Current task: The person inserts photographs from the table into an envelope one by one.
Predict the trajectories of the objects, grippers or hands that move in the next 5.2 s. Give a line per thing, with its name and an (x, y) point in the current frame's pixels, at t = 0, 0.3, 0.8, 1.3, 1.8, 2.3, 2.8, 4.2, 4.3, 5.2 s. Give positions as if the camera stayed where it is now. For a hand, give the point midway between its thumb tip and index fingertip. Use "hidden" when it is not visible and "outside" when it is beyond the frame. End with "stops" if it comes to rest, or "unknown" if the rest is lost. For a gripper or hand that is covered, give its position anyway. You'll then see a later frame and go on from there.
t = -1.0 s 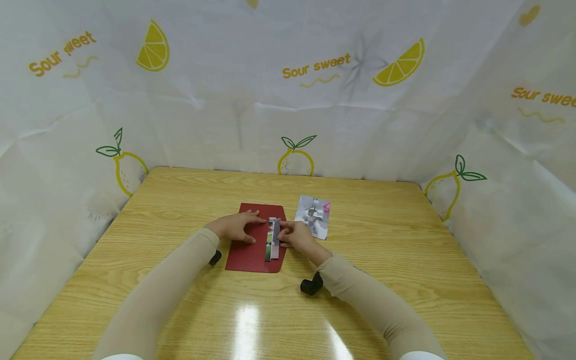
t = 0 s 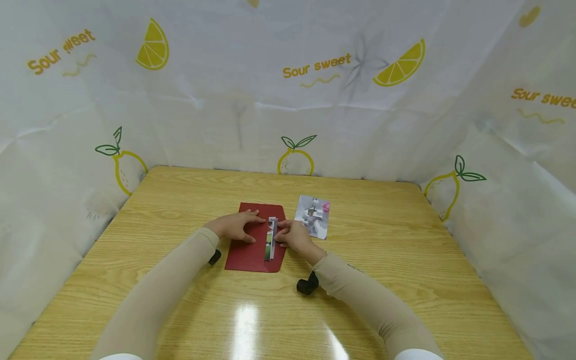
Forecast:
right hand: (281, 232) (280, 232) (279, 231) (279, 232) (299, 217) (335, 202) (339, 205) (333, 208) (333, 207) (344, 202)

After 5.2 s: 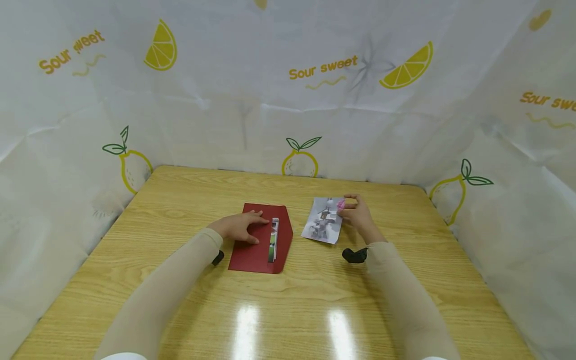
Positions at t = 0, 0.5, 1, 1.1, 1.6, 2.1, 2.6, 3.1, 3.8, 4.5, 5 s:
grey photograph with pink flower: (324, 220) (321, 217) (308, 222) (307, 223) (302, 227) (301, 229) (297, 235) (293, 240) (289, 243) stops
right hand: (348, 204) (348, 200) (336, 205) (334, 207) (330, 212) (327, 213) (323, 218) (317, 224) (312, 225) stops

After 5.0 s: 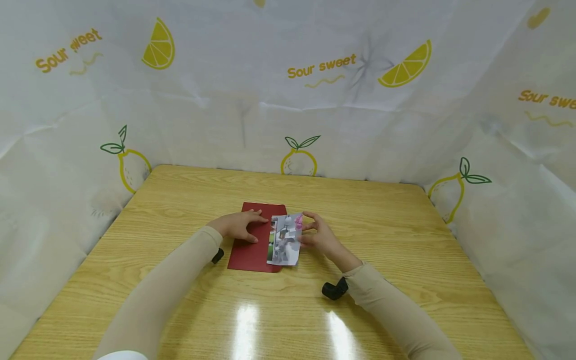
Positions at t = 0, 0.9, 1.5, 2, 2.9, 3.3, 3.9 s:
right hand: (308, 225) (303, 223) (301, 223) (301, 223) (296, 223) (293, 223) (292, 224)

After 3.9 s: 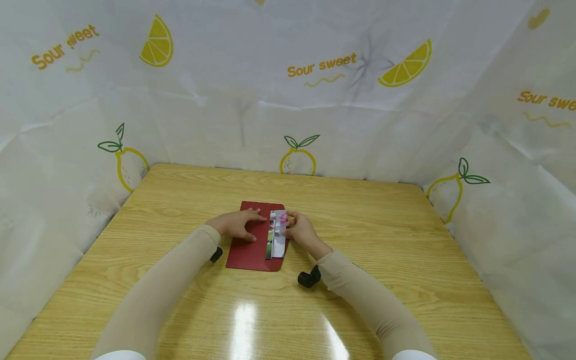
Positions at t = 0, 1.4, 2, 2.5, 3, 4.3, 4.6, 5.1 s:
right hand: (291, 223) (289, 222) (288, 223) (286, 223) (284, 222) (283, 223) (285, 221) (307, 210)

